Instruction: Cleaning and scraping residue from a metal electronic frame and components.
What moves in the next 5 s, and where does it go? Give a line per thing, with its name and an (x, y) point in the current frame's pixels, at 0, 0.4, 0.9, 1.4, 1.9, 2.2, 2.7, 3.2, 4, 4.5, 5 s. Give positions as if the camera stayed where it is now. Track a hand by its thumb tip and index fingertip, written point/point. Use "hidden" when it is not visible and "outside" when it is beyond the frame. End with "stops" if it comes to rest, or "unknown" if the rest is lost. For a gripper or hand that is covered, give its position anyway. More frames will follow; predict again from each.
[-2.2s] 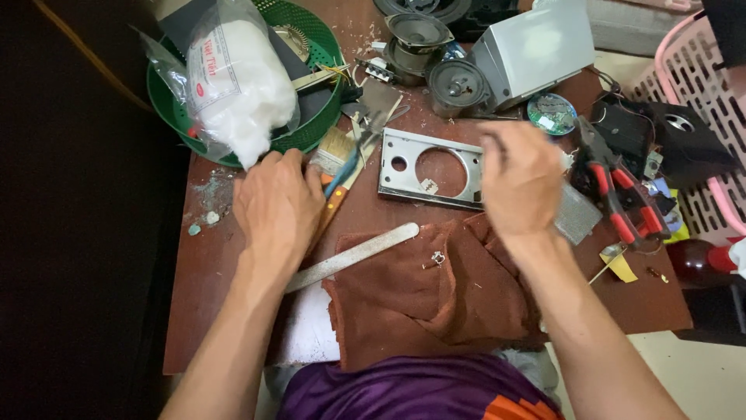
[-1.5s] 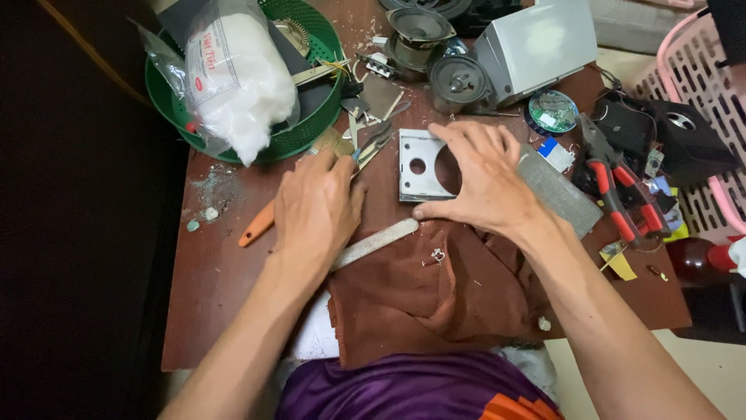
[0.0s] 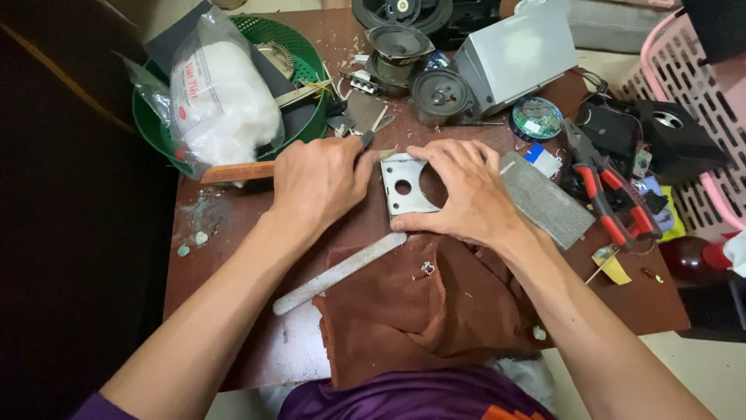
wooden-handled knife: (262, 171) (257, 173) (263, 186) (266, 178) (260, 202) (263, 193) (268, 173) (260, 205) (258, 196) (264, 197) (269, 171)
left hand: (371, 156)/(354, 161) (368, 160)/(350, 167) (373, 176)/(356, 183) (356, 169)/(356, 164) (352, 197)/(353, 197) (354, 186)/(356, 184) (364, 158)/(359, 159) (359, 205)/(355, 205) (360, 189)/(357, 192) (354, 195)/(356, 192) (361, 164)/(362, 158)

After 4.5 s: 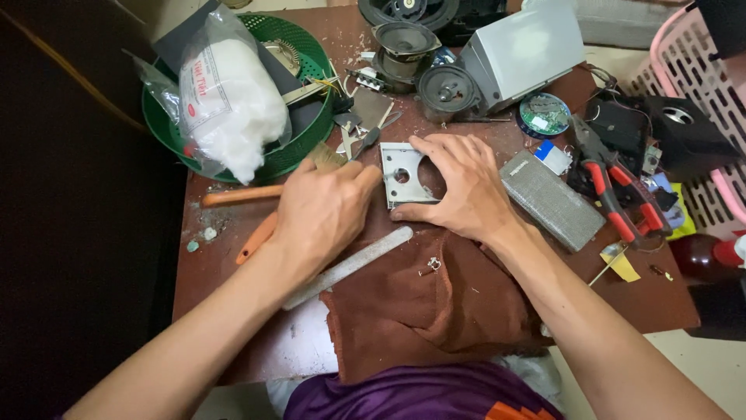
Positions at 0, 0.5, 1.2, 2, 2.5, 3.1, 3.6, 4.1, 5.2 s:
wooden-handled knife: (268, 191) (274, 166) (255, 203) (262, 218) (272, 156) (267, 204) (274, 150) (255, 187) (274, 141)
left hand: (358, 190)/(359, 187) (364, 159)/(366, 153) (362, 186)/(355, 192) (360, 214)/(360, 212) (357, 149)/(363, 146) (364, 209)/(370, 204) (362, 153)/(370, 146) (357, 184)/(361, 181) (362, 155)/(368, 151)

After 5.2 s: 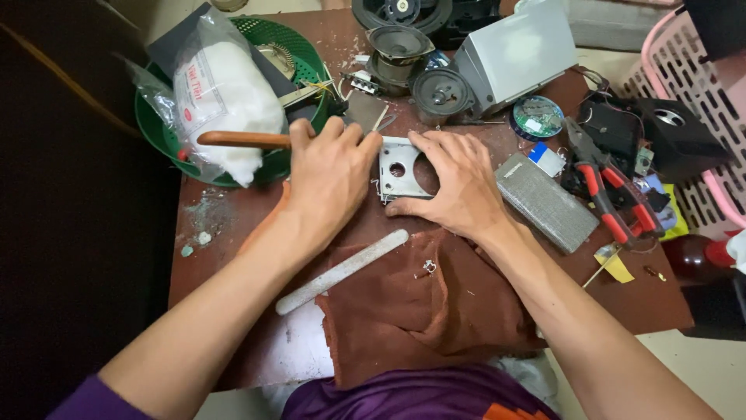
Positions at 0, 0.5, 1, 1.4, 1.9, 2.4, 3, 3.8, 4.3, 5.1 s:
silver speaker frame with round holes: (411, 170) (409, 171) (424, 163) (424, 163) (412, 174) (415, 168) (410, 160) (394, 127) (389, 136) (359, 125)
wooden-handled knife: (270, 141) (261, 212) (367, 203) (317, 187) (239, 276) (271, 253) stops
grey speaker grille cover: (547, 202) (547, 202) (547, 202) (547, 202) (547, 202) (547, 202) (547, 202) (509, 185) (473, 180) (439, 171)
left hand: (357, 155)/(364, 151) (354, 213)/(360, 209) (366, 191)/(365, 200) (317, 187)/(316, 182) (316, 188)/(321, 185) (398, 207)/(375, 169) (428, 236)/(420, 199) (390, 160)/(398, 163) (371, 155)/(384, 150) (348, 149)/(360, 130)
right hand: (388, 218)/(414, 135) (391, 217)/(414, 133) (387, 205)/(376, 170) (352, 228)/(349, 180) (367, 244)/(364, 181) (428, 166)/(458, 157) (433, 163)/(414, 176) (502, 216)/(532, 164) (492, 205)/(462, 156) (409, 201)/(487, 144)

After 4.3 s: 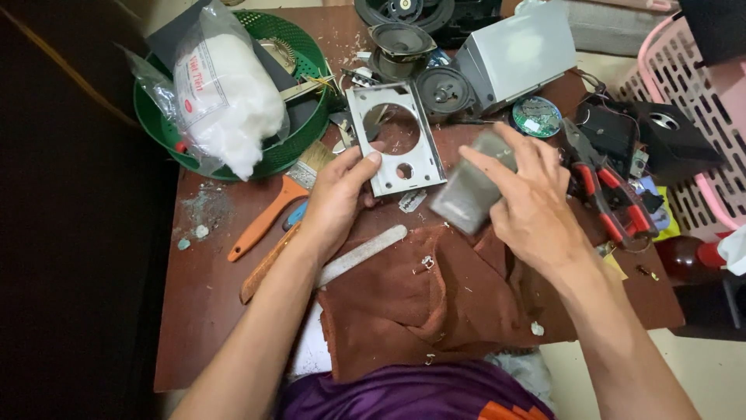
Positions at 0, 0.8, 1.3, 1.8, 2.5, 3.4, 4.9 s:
silver speaker frame with round holes: (395, 136) (366, 124) (375, 125) (379, 134) (350, 131) (345, 134) (355, 138)
grey speaker grille cover: (478, 183) (443, 172) (507, 95) (559, 220) (368, 118) (369, 124) (388, 140)
brown cloth: (420, 301) (420, 301) (414, 280) (403, 287) stops
left hand: (375, 155)/(388, 149) (352, 148)/(364, 129) (351, 146)/(369, 132) (354, 152)/(371, 137) (350, 150)/(371, 138) (347, 153)/(371, 140) (372, 152)/(385, 151)
right hand: (494, 208)/(466, 158) (411, 201)/(490, 146) (492, 117)/(490, 105) (663, 236)/(504, 191) (357, 148)/(408, 107) (364, 146)/(409, 108) (405, 137)/(397, 138)

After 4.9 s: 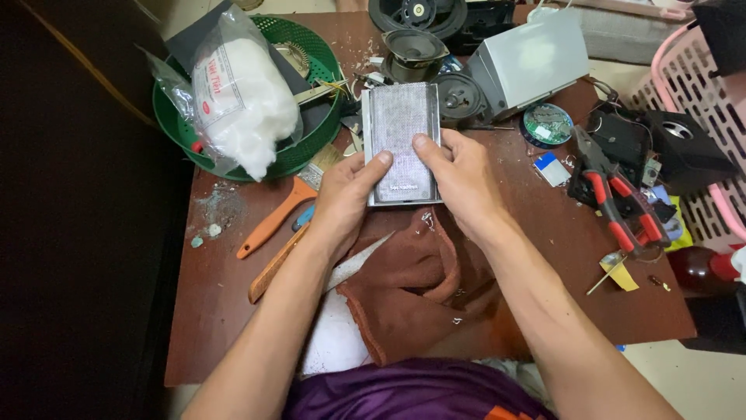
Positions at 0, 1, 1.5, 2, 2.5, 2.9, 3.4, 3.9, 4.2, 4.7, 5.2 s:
silver speaker frame with round holes: (371, 140) (391, 136) (391, 139) (420, 129) (432, 146) (425, 160) (414, 171) (406, 174) (412, 166) stops
grey speaker grille cover: (404, 142) (533, 120) (491, 165) stops
left hand: (386, 155)/(398, 154) (359, 149)/(382, 140) (355, 150)/(381, 142) (401, 174)/(387, 140) (402, 179)/(399, 161) (396, 175)/(393, 166) (379, 160)/(377, 151) (333, 179)/(330, 185) (191, 167)/(218, 189) (235, 143)/(264, 177) (252, 134)/(272, 145)
right hand: (419, 140)/(410, 141) (505, 172)/(569, 129) (433, 211)/(451, 190) (438, 163)/(450, 161) (445, 170)/(459, 180) (441, 178)/(449, 185) (495, 181)/(485, 190) (399, 214)/(416, 185) (310, 198)/(314, 202) (260, 155)/(272, 163) (262, 162)/(275, 174)

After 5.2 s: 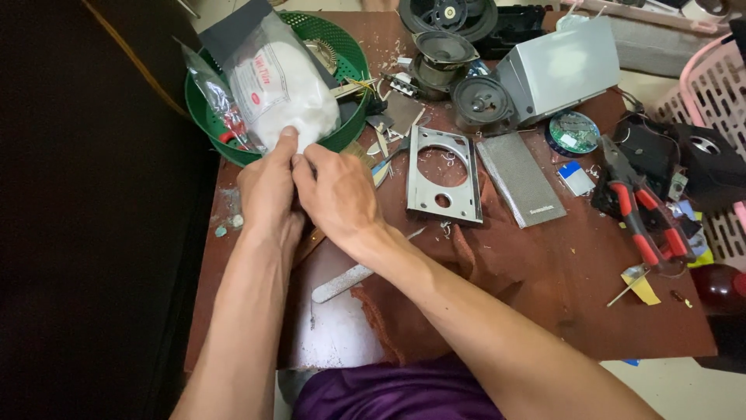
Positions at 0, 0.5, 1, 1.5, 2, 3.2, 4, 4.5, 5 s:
small cotton wad: hidden (306, 166) (449, 165) (456, 161) (480, 163) (491, 177) (505, 175) (647, 164) (727, 162)
metal tweezers: hidden hidden hidden hidden (387, 110) (430, 173) (451, 182) (572, 161) (630, 148)
dark red spray bottle with white trigger: (720, 288) (720, 288) (720, 288) (720, 288) (720, 288) (720, 288) (720, 288) (720, 288) outside
left hand: (287, 128)/(304, 140) (284, 118)/(307, 141) (378, 156)/(383, 142) (389, 152)/(399, 141) (381, 140)/(381, 131) (451, 169)/(456, 163) (476, 181)/(481, 169) (606, 157)/(609, 151) (676, 146)/(670, 145)
right hand: (296, 156)/(307, 169) (317, 164)/(326, 180) (451, 166)/(437, 161) (462, 166)/(452, 166) (483, 170)/(473, 166) (500, 179)/(490, 177) (513, 176)/(494, 181) outside outside

